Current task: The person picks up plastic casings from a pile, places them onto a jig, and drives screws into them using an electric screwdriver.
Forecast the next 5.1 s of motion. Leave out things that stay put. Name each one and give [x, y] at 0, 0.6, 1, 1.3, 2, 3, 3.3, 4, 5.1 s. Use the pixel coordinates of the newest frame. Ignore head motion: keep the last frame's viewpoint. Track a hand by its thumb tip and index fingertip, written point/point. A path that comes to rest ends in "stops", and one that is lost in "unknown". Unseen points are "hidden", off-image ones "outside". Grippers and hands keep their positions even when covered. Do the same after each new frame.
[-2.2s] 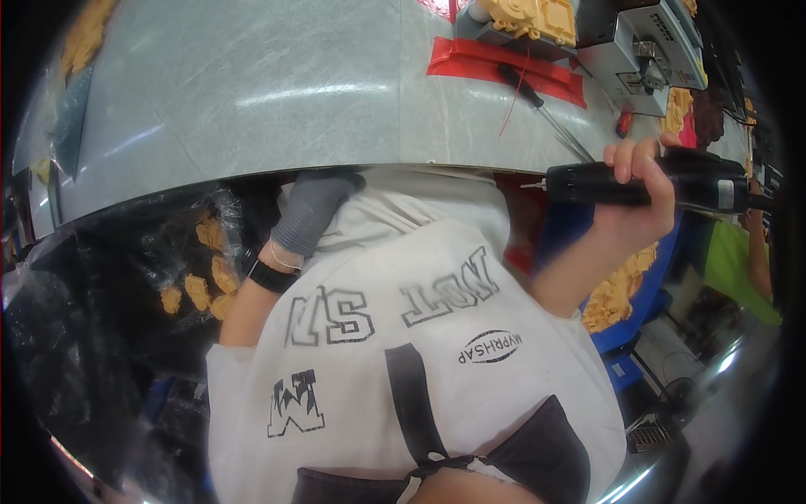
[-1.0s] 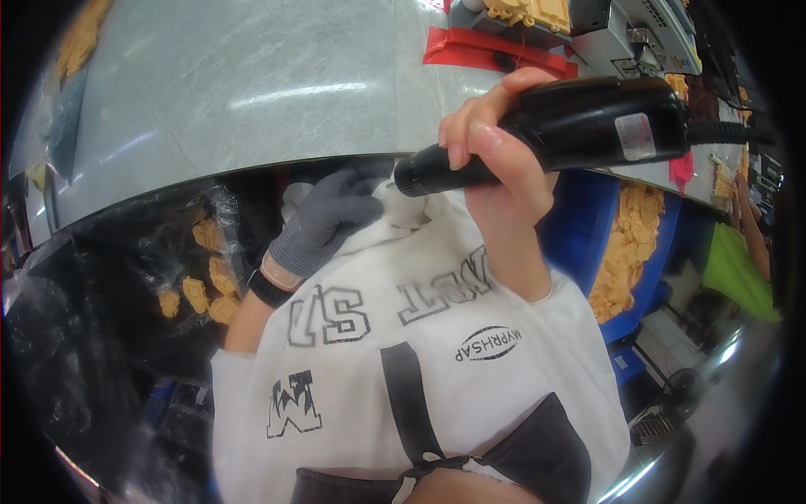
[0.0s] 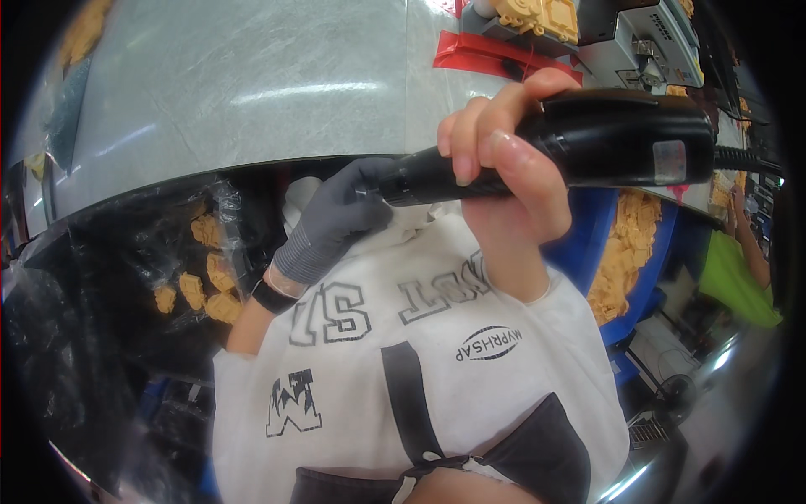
black electric screwdriver: [554, 149] [615, 154] [701, 187] [728, 193] [726, 143] [733, 159] [733, 152] [741, 103] hidden
left hand: [386, 213]/[398, 172] [393, 192]/[392, 179] [399, 87]/[397, 114] [518, 82]/[527, 147] [494, 76]/[514, 132] [490, 81]/[500, 149] [499, 85]/[499, 143] [497, 77]/[465, 34] unknown
right hand: [500, 140]/[534, 65] [619, 155]/[645, 62] [728, 199]/[749, 161] unknown

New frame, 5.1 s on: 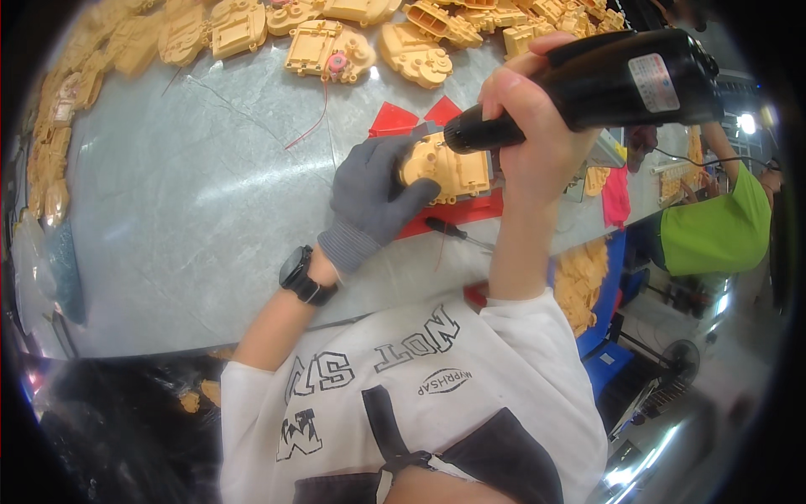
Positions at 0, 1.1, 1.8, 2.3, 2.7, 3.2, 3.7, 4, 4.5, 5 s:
black electric screwdriver: [579, 94] [637, 259] [590, 234] [583, 272] [573, 266] [571, 260] [572, 256] [603, 256] [644, 157] [628, 178]
yellow plastic casing: [330, 52] [330, 52] [330, 52] [339, 52] [348, 84] [428, 131] [439, 141] stops
right hand: [508, 80]/[534, 38] [650, 257]/[688, 231] [600, 226]/[614, 205] [581, 264]/[598, 239] [561, 256]/[577, 234] [556, 250]/[577, 226] [555, 245]/[575, 224] [598, 247]/[619, 223] [625, 130]/[643, 126] [587, 163]/[614, 127]

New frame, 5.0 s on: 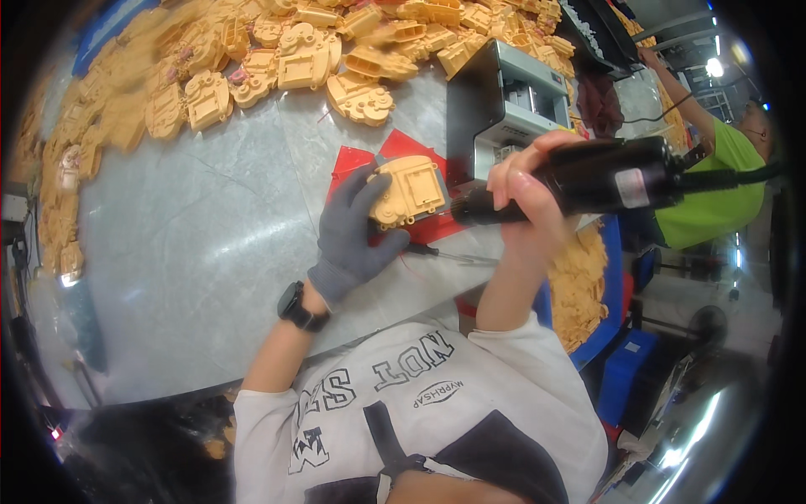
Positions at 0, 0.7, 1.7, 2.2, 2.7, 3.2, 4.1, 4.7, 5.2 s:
black electric screwdriver: [569, 183] [537, 162] [619, 173] [549, 236] [498, 196] [489, 173] [496, 498] [551, 375] [554, 332]
left hand: [397, 230]/[385, 177] [394, 231]/[389, 178] [380, 207]/[381, 175] [371, 201]/[375, 176] [371, 201]/[375, 177] [374, 201]/[372, 172] [354, 193]/[348, 171] [365, 201]/[363, 177] [366, 205]/[361, 179]
right hand: [524, 181]/[545, 137] [473, 164]/[500, 128] [607, 150]/[625, 134] [499, 229]/[541, 182] [429, 196]/[463, 149] [407, 190]/[436, 148] outside [619, 498]/[656, 446] [633, 473]/[647, 413]

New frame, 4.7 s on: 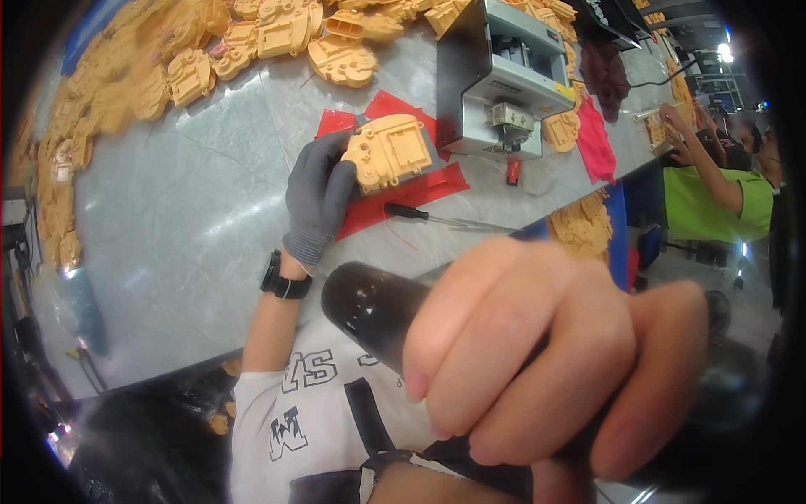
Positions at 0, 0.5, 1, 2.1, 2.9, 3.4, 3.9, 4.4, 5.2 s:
black electric screwdriver: [523, 359] [517, 307] [456, 329] [479, 360] [500, 350] [554, 212] [581, 175] [569, 189] [603, 138]
right hand: outside/[640, 472] outside/[617, 457] outside outside outside [623, 304]/[572, 169] [610, 294]/[534, 153] [557, 253]/[562, 164] [579, 126]/[596, 102]

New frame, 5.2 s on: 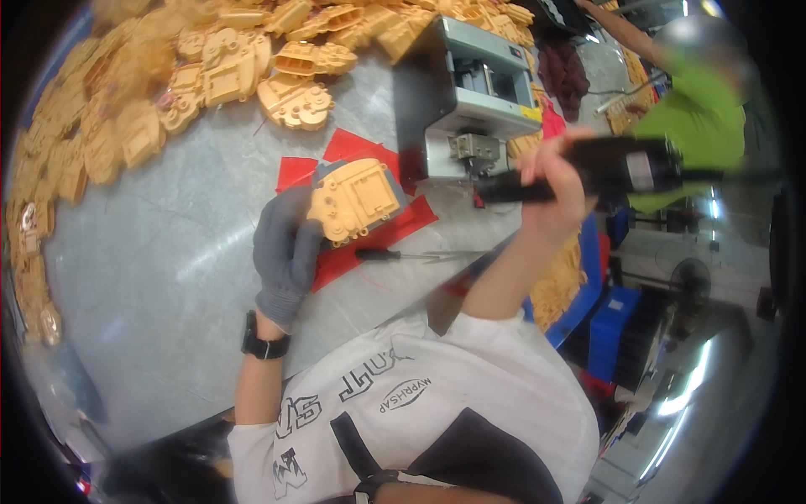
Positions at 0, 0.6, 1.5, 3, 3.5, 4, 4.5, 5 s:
black electric screwdriver: [582, 171] [481, 135] [419, 81] [606, 422] [640, 401] [622, 393] [583, 381] [613, 389]
yellow plastic casing: [183, 98] [183, 98] [183, 98] [183, 98] [234, 73] [347, 201] [338, 199] [356, 196]
left hand: [313, 222]/[310, 198] [325, 218]/[302, 182] [323, 220]/[304, 181] [111, 251]/[76, 218] [244, 104]/[241, 43] [346, 202]/[309, 165] [354, 198]/[314, 171] [349, 202]/[319, 156]
right hand: [557, 163]/[574, 133] [384, 141]/[405, 66] [337, 121]/[352, 81] [655, 496]/outside [673, 439]/[646, 478] [666, 452]/[613, 483] [653, 414]/[610, 456] [666, 413]/[628, 465]

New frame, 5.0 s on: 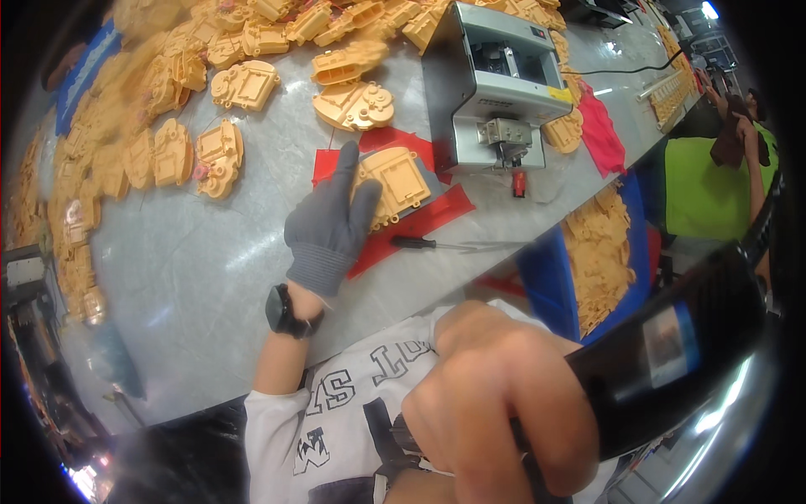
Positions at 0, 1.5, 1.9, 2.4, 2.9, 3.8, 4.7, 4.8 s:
black electric screwdriver: [604, 384] [513, 178] [499, 165] [516, 161] [599, 150] [435, 215] [625, 185] [631, 167]
left hand: [378, 191]/[351, 150] [365, 210]/[357, 178] [363, 212]/[356, 180] [357, 213]/[353, 182] [358, 212]/[355, 182] [356, 211]/[354, 180] [386, 228]/[358, 179] [387, 227]/[358, 177]
right hand: [669, 428]/[606, 487] [473, 186]/[487, 118] [427, 170]/[465, 123] [472, 163]/[504, 107] [584, 138]/[599, 107] [366, 223]/[390, 171] [622, 169]/[643, 123] [613, 130]/[638, 105]

